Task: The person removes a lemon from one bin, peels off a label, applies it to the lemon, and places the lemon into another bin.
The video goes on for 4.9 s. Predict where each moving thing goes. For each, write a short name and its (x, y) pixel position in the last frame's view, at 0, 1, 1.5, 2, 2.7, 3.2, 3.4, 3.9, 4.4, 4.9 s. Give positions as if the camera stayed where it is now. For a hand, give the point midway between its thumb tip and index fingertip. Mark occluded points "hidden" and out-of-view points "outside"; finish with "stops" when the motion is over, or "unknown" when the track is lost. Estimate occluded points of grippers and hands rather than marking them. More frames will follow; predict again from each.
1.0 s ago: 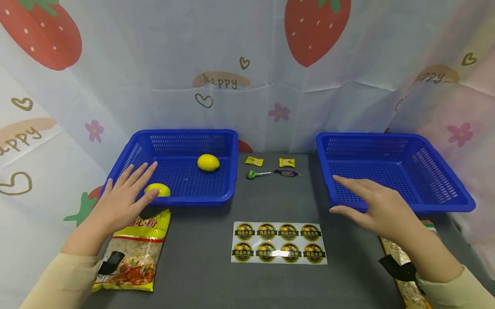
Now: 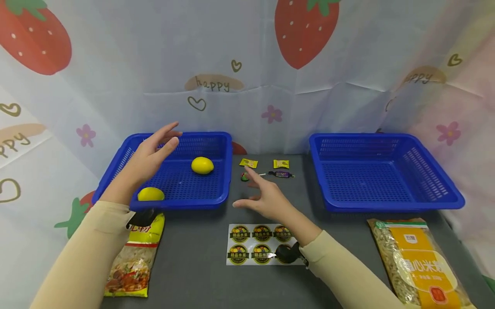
yellow lemon: (203, 166) (203, 166) (203, 166) (203, 165) (203, 161) (201, 151) (201, 151) (197, 154) (207, 168) (222, 183)
left hand: (182, 133) (206, 140) (208, 153) (207, 161) (207, 159) (204, 149) (204, 147) (200, 149) (209, 161) (223, 176)
right hand: (237, 182) (222, 183) (223, 183) (224, 184) (223, 183) (223, 184) (223, 184) (223, 184) (226, 184) (235, 185)

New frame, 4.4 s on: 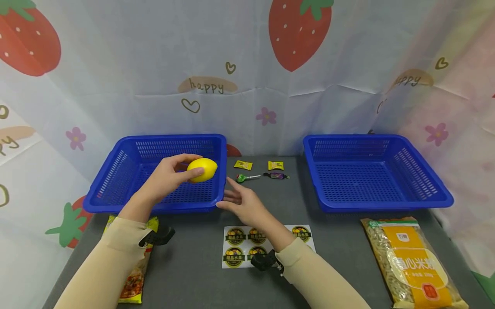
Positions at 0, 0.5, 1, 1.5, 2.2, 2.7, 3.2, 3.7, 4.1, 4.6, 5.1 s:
yellow lemon: (202, 170) (218, 185) (237, 194) (259, 190) (268, 197) (267, 200) (268, 200) (267, 203) stops
left hand: (204, 164) (218, 178) (237, 186) (250, 189) (258, 192) (258, 195) (258, 194) (257, 196) (257, 199) (249, 206) (240, 225)
right hand: (222, 186) (231, 187) (243, 192) (263, 187) (270, 193) (268, 196) (268, 196) (268, 196) (267, 197) (270, 198) (275, 212)

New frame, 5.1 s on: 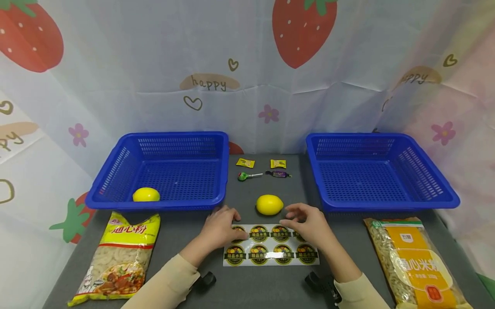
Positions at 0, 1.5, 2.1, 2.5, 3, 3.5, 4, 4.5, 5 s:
round black and gold sticker: (238, 233) (242, 237) (243, 238) (245, 235) (244, 232) (243, 229) (244, 222) (247, 216) (249, 214)
left hand: (242, 224) (244, 226) (244, 230) (245, 227) (245, 223) (245, 217) (248, 216) (250, 205) (252, 202)
right hand: (277, 211) (257, 224) (256, 225) (255, 226) (257, 224) (261, 199) (259, 201) (263, 193) (262, 196)

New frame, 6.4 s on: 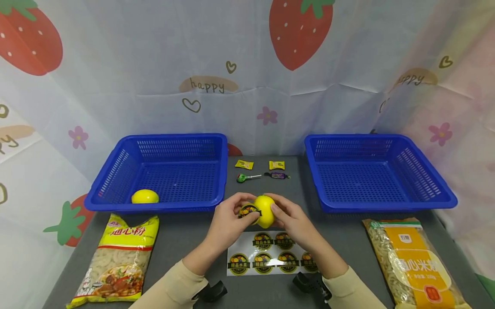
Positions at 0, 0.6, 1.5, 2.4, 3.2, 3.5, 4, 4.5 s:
round black and gold sticker: (249, 213) (254, 211) (259, 215) (265, 215) (267, 218) (268, 217) (270, 217) (271, 213)
left hand: (255, 203) (257, 203) (255, 210) (256, 212) (256, 214) (256, 213) (255, 213) (253, 206)
right hand: (263, 196) (261, 200) (262, 202) (265, 203) (262, 207) (264, 205) (265, 206) (267, 200)

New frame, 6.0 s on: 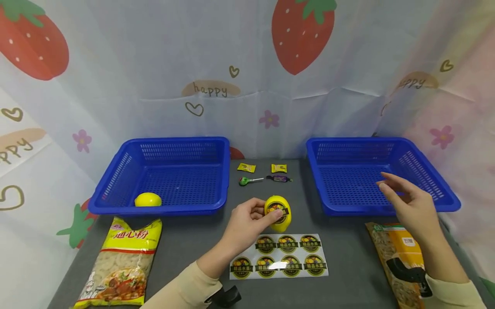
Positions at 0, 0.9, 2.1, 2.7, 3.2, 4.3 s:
yellow lemon: (278, 214) (298, 206) (342, 185) (382, 168) stops
round black and gold sticker: (278, 213) (301, 204) (345, 179) hidden hidden hidden
left hand: (272, 206) (292, 199) (333, 180) stops
right hand: (368, 179) (434, 189) (432, 195) stops

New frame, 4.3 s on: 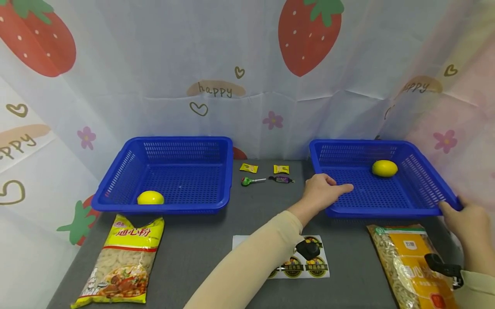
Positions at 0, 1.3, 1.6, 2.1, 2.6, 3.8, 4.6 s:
left hand: (334, 184) (291, 170) (273, 168) (239, 165) (205, 165) (170, 182) (169, 191)
right hand: (434, 198) (388, 175) (359, 176) (317, 180) (273, 185) (228, 190) (222, 191)

